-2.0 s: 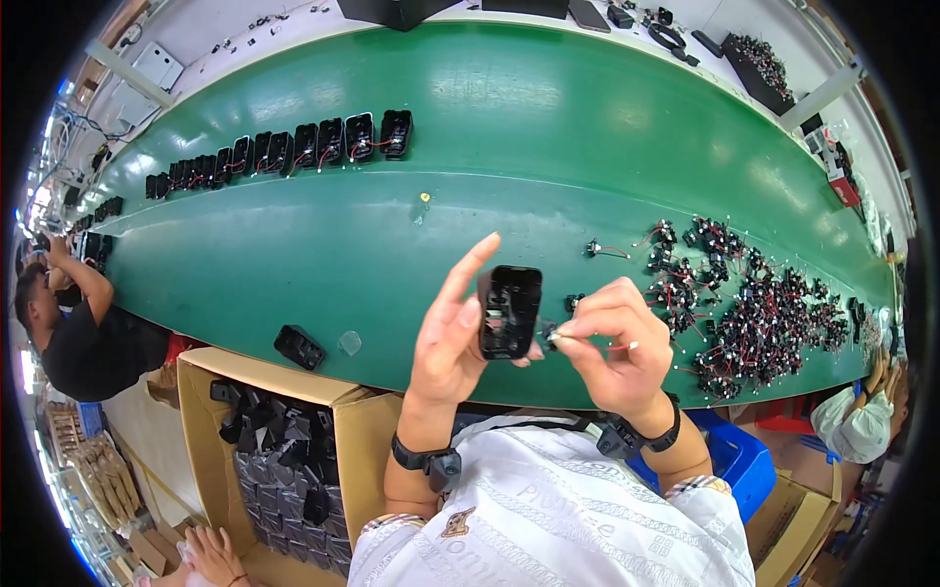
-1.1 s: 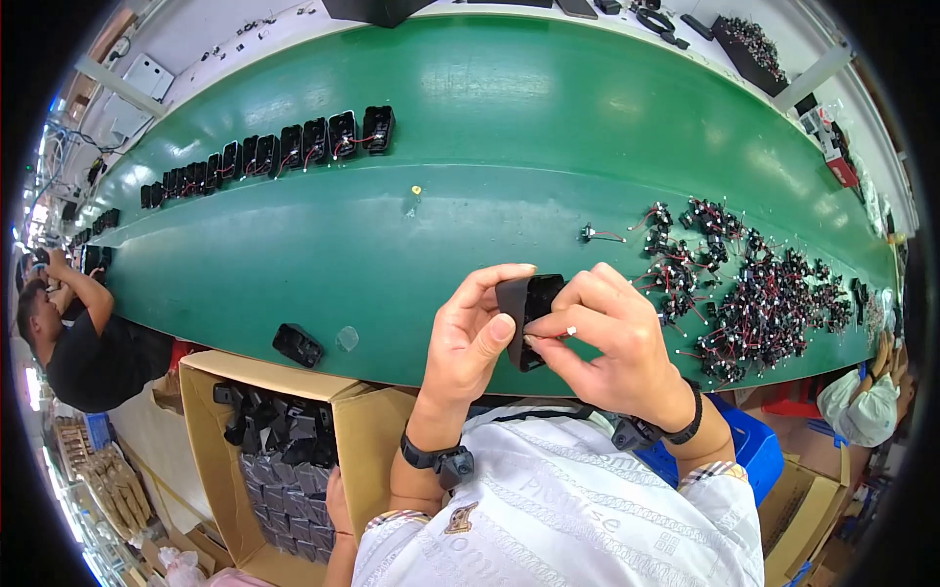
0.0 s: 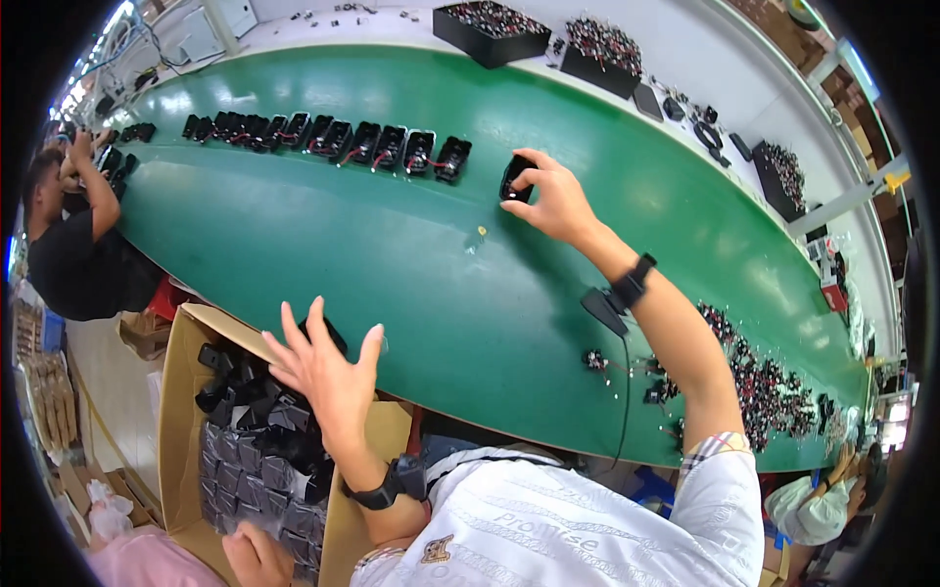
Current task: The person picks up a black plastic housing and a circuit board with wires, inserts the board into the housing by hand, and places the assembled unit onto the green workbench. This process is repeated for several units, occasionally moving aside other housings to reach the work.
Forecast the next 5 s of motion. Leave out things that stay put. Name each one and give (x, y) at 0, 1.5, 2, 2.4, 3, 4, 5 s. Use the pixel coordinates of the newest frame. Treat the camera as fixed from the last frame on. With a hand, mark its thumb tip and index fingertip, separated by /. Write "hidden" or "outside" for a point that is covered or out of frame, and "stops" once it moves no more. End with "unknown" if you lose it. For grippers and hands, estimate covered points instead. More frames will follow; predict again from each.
black plastic housing: (517, 179) (476, 165) stops
black plastic housing: (326, 338) (528, 335) (544, 336) (552, 340) (608, 359) (610, 364) (574, 347)
small circuit board with wires: (612, 310) (612, 310) (612, 310) (616, 327) (598, 368) (588, 387) (580, 389)
left hand: (370, 336)/(312, 303) (510, 368)/(518, 311) (522, 364)/(523, 309) (535, 373)/(533, 314) (587, 404)/(589, 326) (588, 427)/(581, 330) (576, 367)/(569, 330)
right hand: (510, 209)/(521, 195) (606, 369)/(602, 346) (625, 325)/(626, 311) (618, 332)/(624, 320) (599, 377)/(633, 336) (583, 409)/(590, 373) (588, 384)/(589, 350)

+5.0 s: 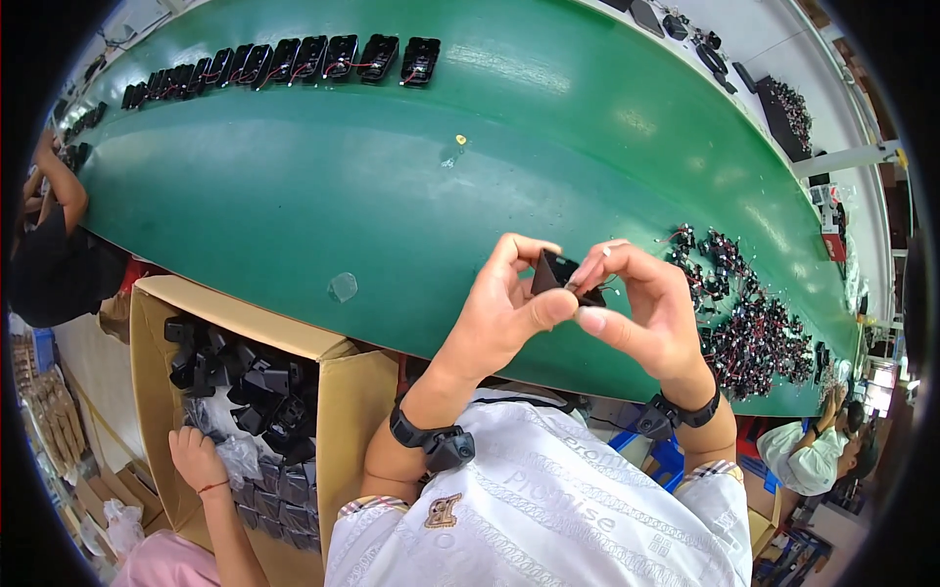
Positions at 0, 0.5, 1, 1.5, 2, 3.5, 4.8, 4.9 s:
black plastic housing: (564, 282) (559, 338) (547, 342) (543, 351) (555, 364) (534, 280) (419, 63) (419, 63)
small circuit board with wires: (568, 338) (563, 341) (563, 349) (559, 359) (573, 371) (540, 294) hidden hidden
left hand: (566, 305)/(554, 254) (580, 391)/(581, 308) (579, 404)/(563, 315) (580, 409)/(566, 323) (590, 418)/(580, 353) (534, 344)/(496, 207) (319, 389)/(274, 351) (316, 385)/(279, 351)
right hand: (582, 328)/(583, 282) (595, 367)/(587, 347) (600, 376)/(592, 345) (594, 383)/(586, 354) (608, 380)/(600, 366) (564, 334)/(553, 277) (570, 250)/(566, 204) (576, 292)/(571, 248)

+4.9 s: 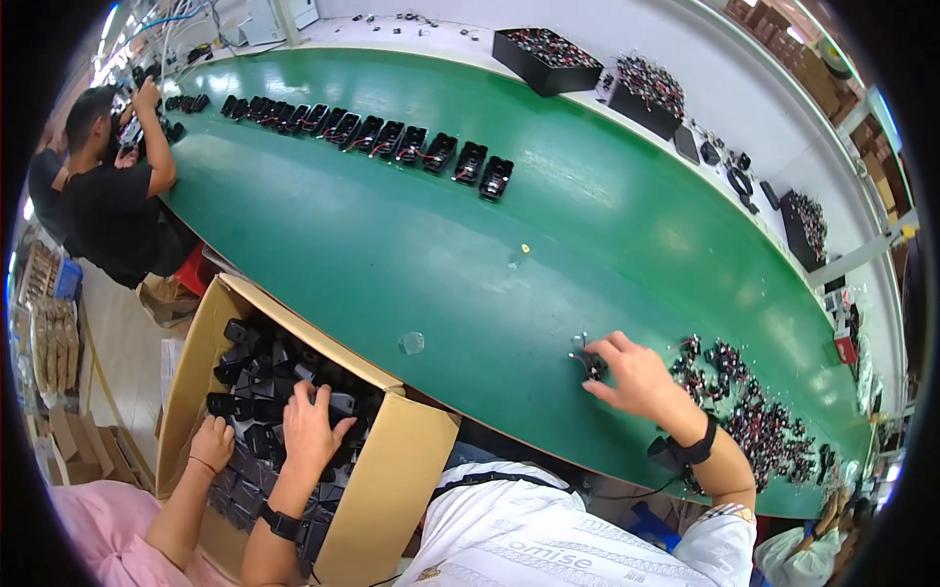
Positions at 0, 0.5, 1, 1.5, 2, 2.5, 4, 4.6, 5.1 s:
black plastic housing: hidden (278, 385) (625, 356) (622, 391) (596, 388) (605, 382) (641, 427) stops
small circuit board with wires: hidden hidden hidden hidden hidden (664, 385) (626, 440) (637, 435) (628, 450)
small circuit board with wires: (593, 367) (631, 364) (626, 391) (637, 400) (627, 395) (631, 370) stops
left hand: (347, 425)/(323, 386) (273, 388)/(269, 360) (594, 340)/(629, 315) (607, 397)/(621, 372) (582, 390)/(592, 370) (593, 387)/(602, 353) (607, 444)/(629, 386) (608, 449)/(629, 393) (601, 455)/(622, 392)
right hand: (590, 386)/(591, 350) (616, 369)/(623, 347) (645, 381)/(648, 363) (618, 400)/(633, 373) (643, 411)/(649, 400) (671, 387)/(665, 367) (633, 442)/(642, 443) (634, 440)/(649, 426) (627, 455)/(640, 447)

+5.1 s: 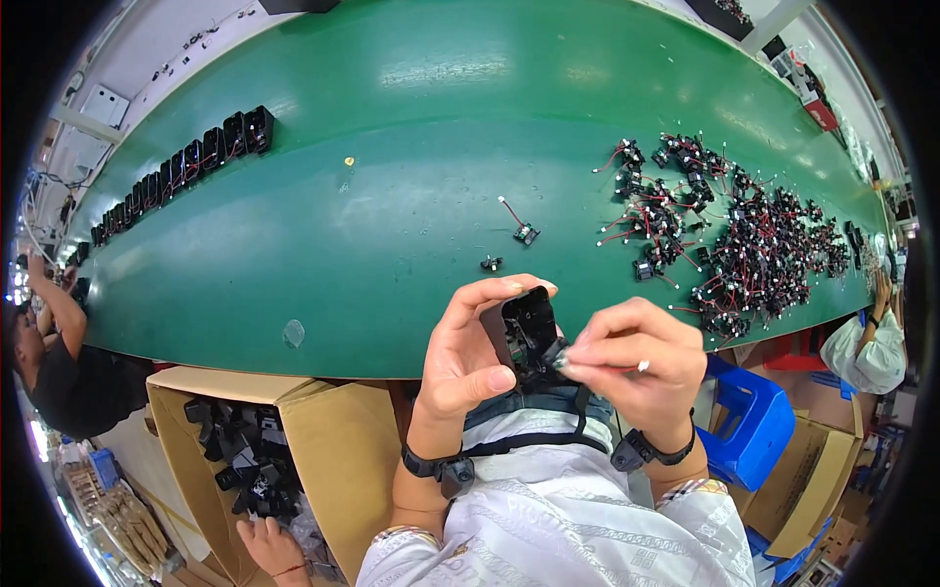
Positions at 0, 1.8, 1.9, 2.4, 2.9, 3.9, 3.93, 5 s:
black plastic housing: (527, 336) (272, 249) (275, 149) (257, 120) stops
black plastic housing: hidden hidden hidden hidden hidden (246, 430) (245, 424) (501, 308)
small circuit board with wires: (526, 233) (526, 233) (526, 233) (526, 233) (518, 236) (564, 227) (567, 226) (522, 343)
left hand: (509, 385)/(507, 276) (374, 287)/(346, 257) (367, 282)/(339, 260) (376, 285)/(367, 272) (300, 495)/(284, 476) (272, 458)/(238, 411) (273, 455)/(233, 399) (463, 301)/(487, 243)
right hand: (563, 363)/(573, 346) (388, 251)/(377, 218) (350, 165)/(351, 138) (313, 131)/(308, 102) (542, 249)/(537, 227) (557, 227)/(554, 205) (560, 227)/(558, 205) (551, 346)/(555, 334)

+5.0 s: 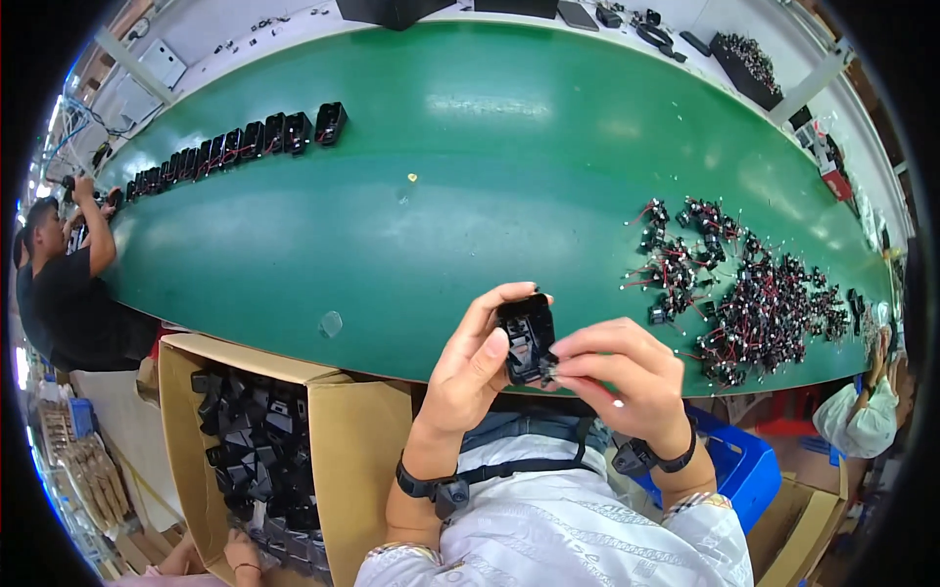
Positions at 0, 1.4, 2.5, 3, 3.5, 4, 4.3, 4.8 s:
black plastic housing: (526, 339) (528, 340) (541, 343) (376, 119) hidden hidden hidden hidden
small circuit board with wires: (546, 367) (536, 359) (529, 347) hidden hidden hidden hidden hidden
small circuit board with wires: (523, 296) (523, 296) (523, 296) (523, 296) (523, 296) (549, 293) (570, 300) (594, 312)
left hand: (496, 327)/(520, 281) (523, 328)/(531, 296) (501, 319)/(514, 292) (443, 347)/(421, 315) (298, 499)/(292, 484) (326, 450)/(307, 431) (325, 452)/(311, 429) (277, 444)/(273, 422)
right hand: (565, 379)/(572, 367) (547, 371)/(554, 360) (541, 386)/(541, 352) (380, 149)/(384, 130) (394, 147)/(394, 121) (553, 304)/(544, 280) (575, 296)/(574, 294) (579, 316)/(576, 302)

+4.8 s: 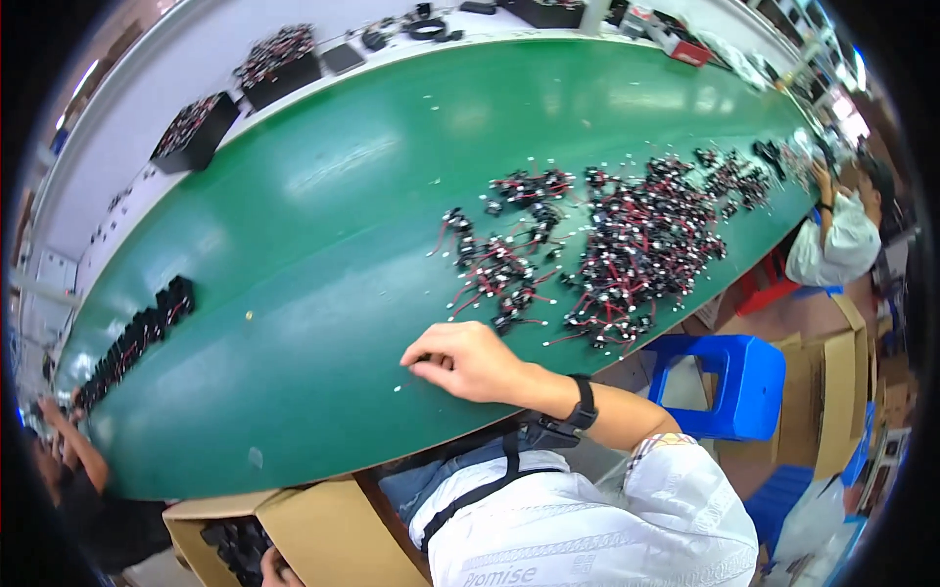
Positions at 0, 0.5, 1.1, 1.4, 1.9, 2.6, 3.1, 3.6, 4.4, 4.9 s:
black plastic housing: hidden (331, 443) (368, 394) (370, 396) (374, 418) (361, 421) (366, 413) (327, 421) (180, 296) (173, 307)
small circuit board with wires: (427, 358) (410, 423) (427, 401) (396, 403) (383, 441) (378, 436) (370, 427) (324, 428) hidden hidden
left hand: (286, 568)/(275, 552) (323, 424)/(321, 387) (332, 368)/(372, 350) (352, 420)/(354, 371) (358, 416)/(374, 367) (362, 431)/(365, 374) (370, 437)/(359, 376) (318, 435)/(330, 367) outside/(292, 576) (316, 555)/(287, 537)
right hand: (422, 365)/(411, 356) (422, 403)/(417, 399) (447, 392)/(449, 388) (422, 391)/(418, 387) (410, 428)/(407, 419) (421, 434)/(404, 432) (411, 422)/(392, 416) (379, 447)/(346, 423) (197, 301)/(184, 277) (461, 235)/(452, 212)

